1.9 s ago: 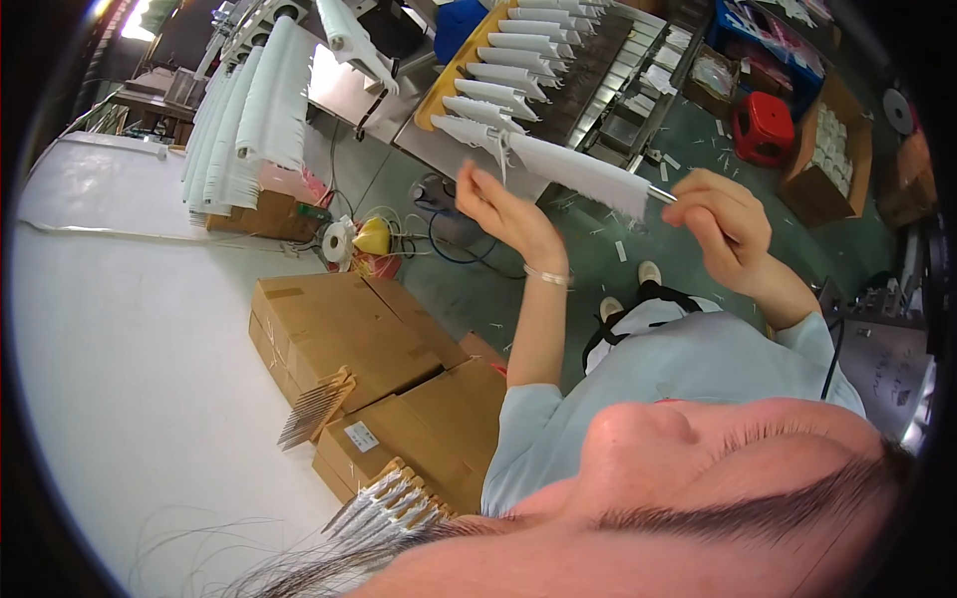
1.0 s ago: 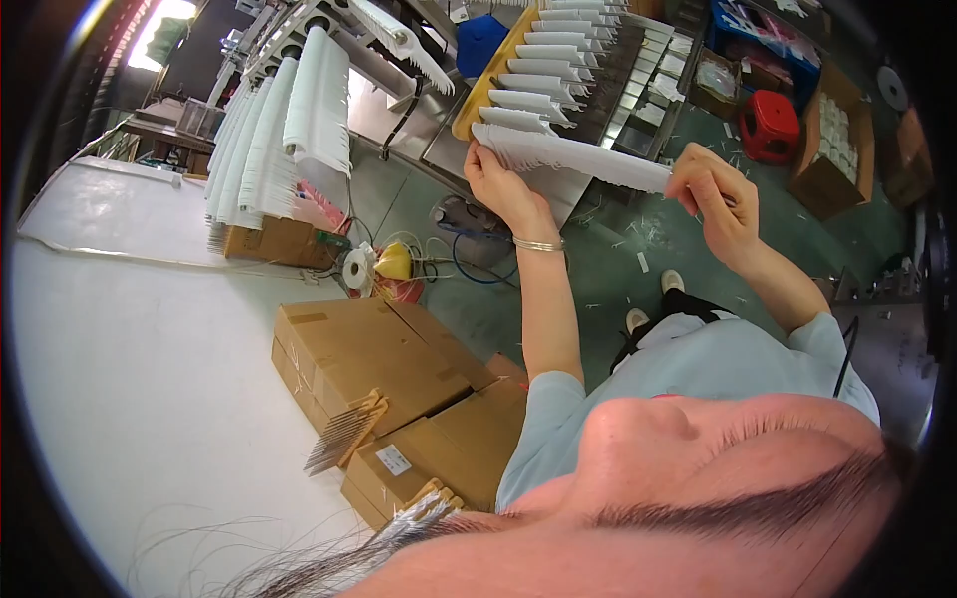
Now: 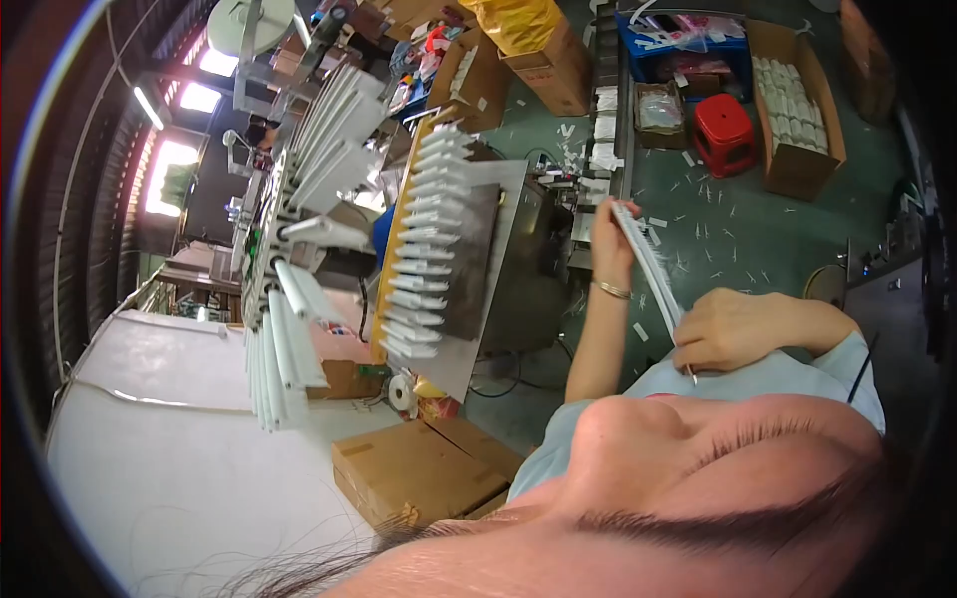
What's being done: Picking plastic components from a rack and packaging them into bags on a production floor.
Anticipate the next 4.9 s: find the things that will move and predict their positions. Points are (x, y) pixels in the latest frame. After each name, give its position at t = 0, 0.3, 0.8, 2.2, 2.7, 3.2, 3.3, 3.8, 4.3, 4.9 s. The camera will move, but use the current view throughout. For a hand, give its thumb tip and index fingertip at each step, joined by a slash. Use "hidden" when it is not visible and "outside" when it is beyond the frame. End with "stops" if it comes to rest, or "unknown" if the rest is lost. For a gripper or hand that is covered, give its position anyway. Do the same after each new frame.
long metal transfer rod: (656, 287) (691, 240) (628, 148) (451, 18) (402, 35) (376, 30) (375, 29) (373, 37) (357, 59) (344, 65)
row of white floss picks: (650, 269) (685, 241) (634, 176) (478, 88) (415, 120) (383, 125) (379, 127) (380, 145) (360, 177) (332, 202)
left hand: (604, 197)/(615, 206) (658, 149)/(670, 155) (591, 127)/(595, 132) (435, 68)/(430, 72) (380, 78)/(374, 86) (344, 82)/(339, 91) (341, 83)/(337, 91) (336, 89)/(330, 102) (326, 106)/(315, 128) (378, 116)/(373, 137)
right hand: (695, 370)/(688, 357) (685, 139)/(682, 148) (593, 80)/(594, 85) outside (421, 1)/(419, 6) outside outside (399, 1)/outside (387, 20)/(382, 19) (358, 59)/(354, 59)

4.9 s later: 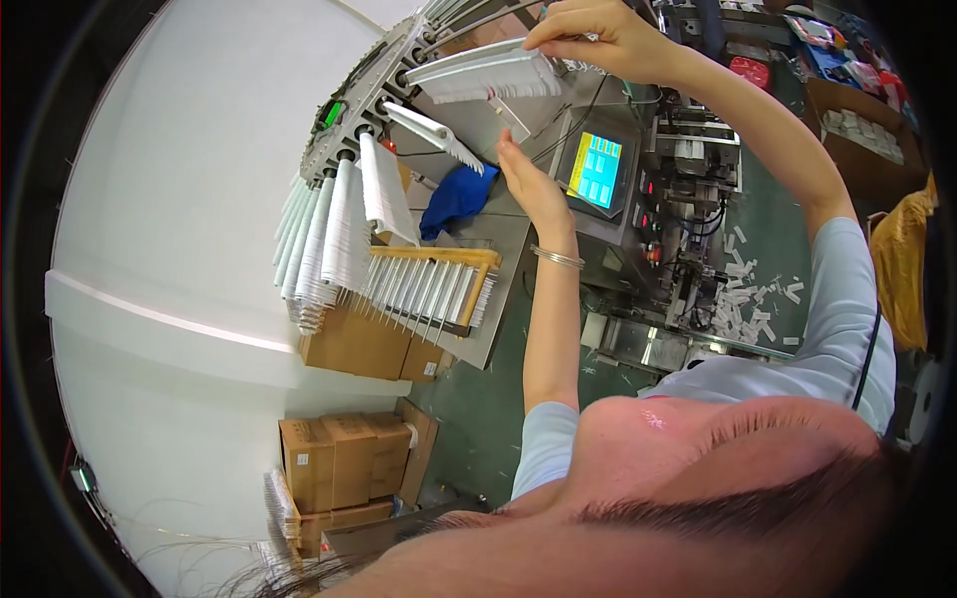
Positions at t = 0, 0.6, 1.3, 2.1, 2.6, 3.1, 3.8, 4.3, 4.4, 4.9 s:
long metal transfer rod: (493, 51) (619, 52) (654, 45) (742, 181) (751, 173) (746, 130) (490, 444) (375, 437) (369, 422) (344, 325)
small bunch of white floss picks: hidden (664, 78) (734, 77) (825, 281) (834, 230) (833, 208) (546, 400) (358, 401) (353, 391) (352, 342)
left hand: (500, 147)/(506, 131) (537, 69)/(524, 81) (687, 163)/(668, 168) (583, 133)/(571, 142) (534, 64)/(514, 76) (564, 80)/(556, 92) (528, 415)/(494, 373) (355, 391)/(358, 386) (349, 379)/(350, 375) (362, 312)/(359, 295)
right hand: (551, 49)/(540, 44) (743, 86)/(703, 63) (804, 58)/(777, 57) (877, 280)/(862, 271) (887, 218)/(870, 212) (884, 205)/(868, 197) (569, 376)/(567, 371) (397, 470)/(381, 458) (393, 458)/(381, 449) (364, 380)/(365, 371)

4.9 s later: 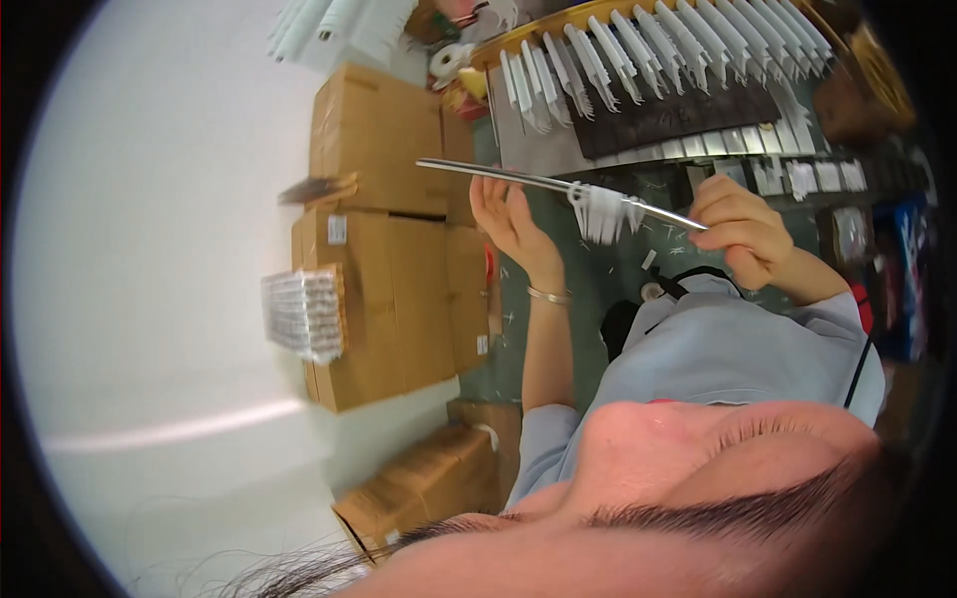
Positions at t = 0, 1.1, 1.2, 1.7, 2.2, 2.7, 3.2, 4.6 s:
long metal transfer rod: (556, 184) (567, 193) (592, 186) (573, 148) (634, 296) (639, 349) (763, 418) hidden
row of white floss picks: hidden (581, 252) (605, 268) (583, 137) (629, 300) (656, 345) (770, 416) hidden
left hand: (521, 186)/(489, 164) (555, 146)/(572, 136) (549, 117)/(562, 106) (545, 59)/(557, 50) (611, 162)/(626, 176) (737, 311)/(731, 321) (839, 379)/(831, 389) unknown
right hand: (721, 256)/(704, 240) (604, 395)/(601, 357) (617, 422)/(615, 379) (624, 261)/(613, 245) (606, 475)/(622, 439) (627, 405)/(639, 399) (847, 389)/(838, 387) unknown

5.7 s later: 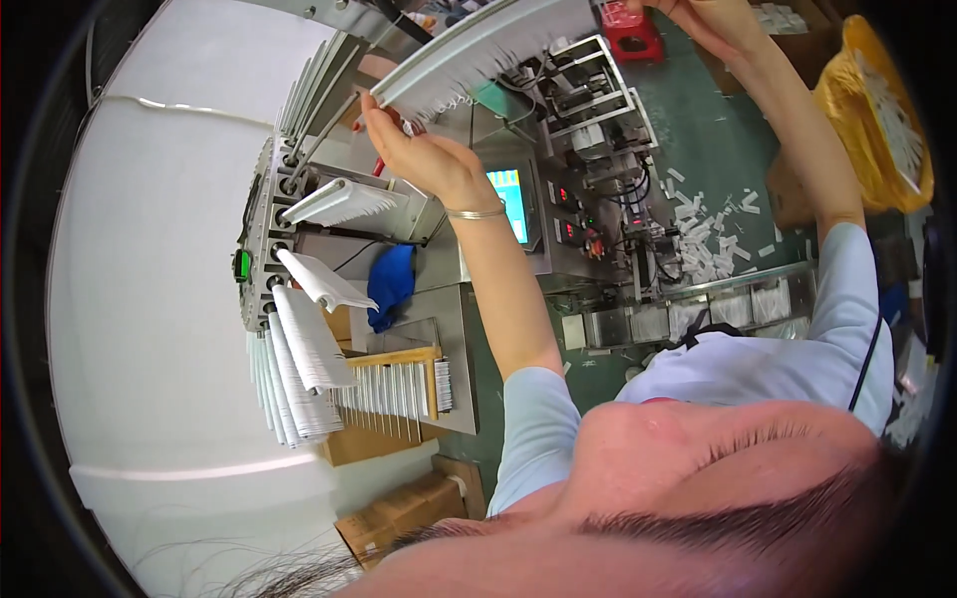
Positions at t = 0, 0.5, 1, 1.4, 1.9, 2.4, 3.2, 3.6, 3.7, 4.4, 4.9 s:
long metal transfer rod: (478, 22) (434, 21) (387, 66) (348, 96) (332, 115) (335, 109) (379, 83) (439, 32) (448, 26) (479, 19) (541, 366)
row of white floss picks: (481, 51) (444, 50) (401, 85) (359, 118) (344, 134) (339, 142) (343, 139) (332, 148) (330, 149) (341, 139) hidden
left hand: (373, 115)/(367, 93) (343, 121)/(340, 103) (310, 154)/(309, 134) (328, 172)/(315, 177) (411, 138)/(384, 138) (426, 63)/(375, 69) (408, 102)/(400, 109) (385, 92)/(384, 109) (383, 92)/(384, 109) (495, 71)/(487, 83) (629, 326)/(598, 282)
right hand: outside outside outside (404, 39)/(394, 51) (389, 64)/(381, 69) (388, 64)/(374, 68) (426, 43)/(420, 44) outside outside outside (617, 323)/(604, 316)

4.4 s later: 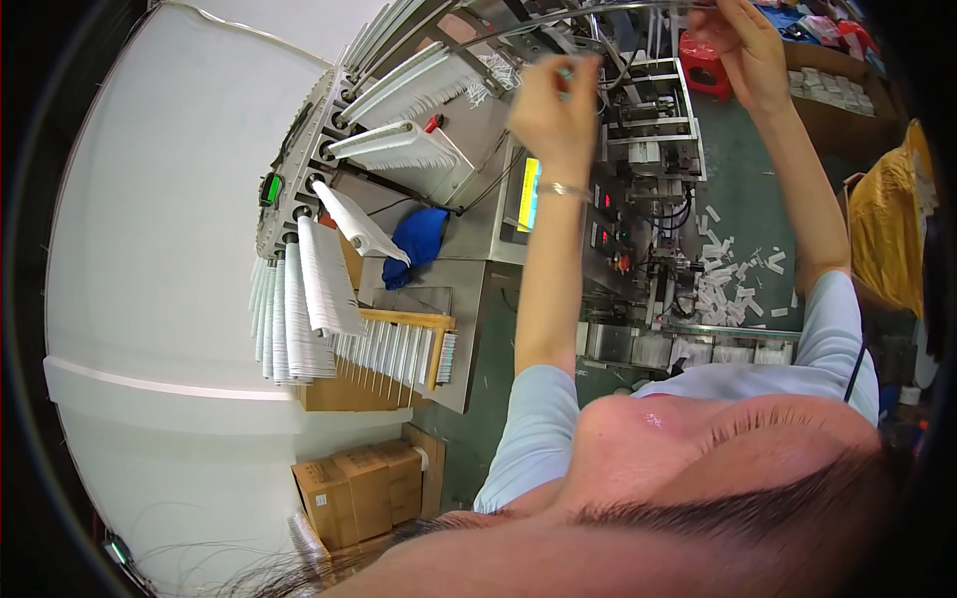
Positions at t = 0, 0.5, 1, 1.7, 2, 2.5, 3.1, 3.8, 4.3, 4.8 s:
long metal transfer rod: (580, 12) (548, 364) (436, 373) hidden hidden hidden hidden hidden hidden hidden
white paper sachet: hidden hidden hidden (638, 392) (638, 392) (638, 392) (638, 384) (657, 362) hidden hidden
white paper sachet: hidden hidden hidden (638, 377) (638, 377) (638, 377) (638, 377) (656, 361) hidden hidden
left hand: (582, 66)/(571, 75) (643, 347)/(624, 297) (444, 393)/(456, 394) (581, 460)/(584, 459) (624, 434)/(623, 438) (644, 405)/(637, 410) (644, 391)/(638, 387) (666, 359)/(664, 368) stops
right hand: outside/(718, 1) (634, 342)/(623, 331) (481, 396)/(458, 391) (664, 497)/(674, 490) (703, 495)/(711, 501) (729, 446)/(733, 452) (731, 425)/(732, 434) (726, 431)/(726, 440) stops

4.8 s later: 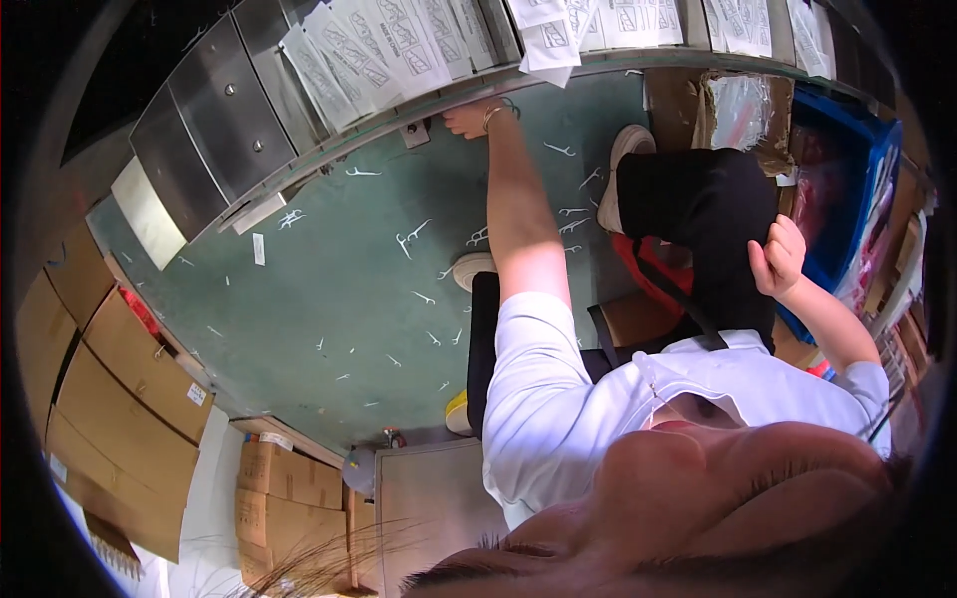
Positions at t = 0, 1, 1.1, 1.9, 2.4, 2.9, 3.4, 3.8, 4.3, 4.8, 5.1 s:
white paper sachet: (259, 248) (259, 248) (259, 248) (276, 252) (233, 229) hidden hidden hidden hidden hidden hidden
clear plastic bag: hidden hidden hidden hidden hidden hidden hidden hidden (677, 106) (843, 185) (836, 196)
red plastic stool: (655, 269) (655, 269) (655, 269) (655, 269) (655, 269) (655, 269) (675, 249) hidden hidden hidden (815, 293)
left hand: (468, 90)/(456, 109) (423, 117)/(387, 155) (381, 175)/(374, 200) (271, 244)/(263, 250) (187, 196)/(161, 203) (619, 274)/(614, 258) (728, 110)/(714, 100) (754, 68)/(742, 65) (647, 240)/(648, 245) (827, 194)/(819, 191) (829, 214)/(826, 208)
right hand: (752, 237)/(774, 260) (744, 211)/(766, 237) (751, 211)/(771, 234) (713, 267)/(723, 298) (696, 246)/(708, 280) (746, 248)/(759, 280) (771, 184)/(791, 200) (700, 120)/(712, 110) (693, 113)/(692, 105) (857, 203)/(854, 201) (844, 198)/(839, 197)

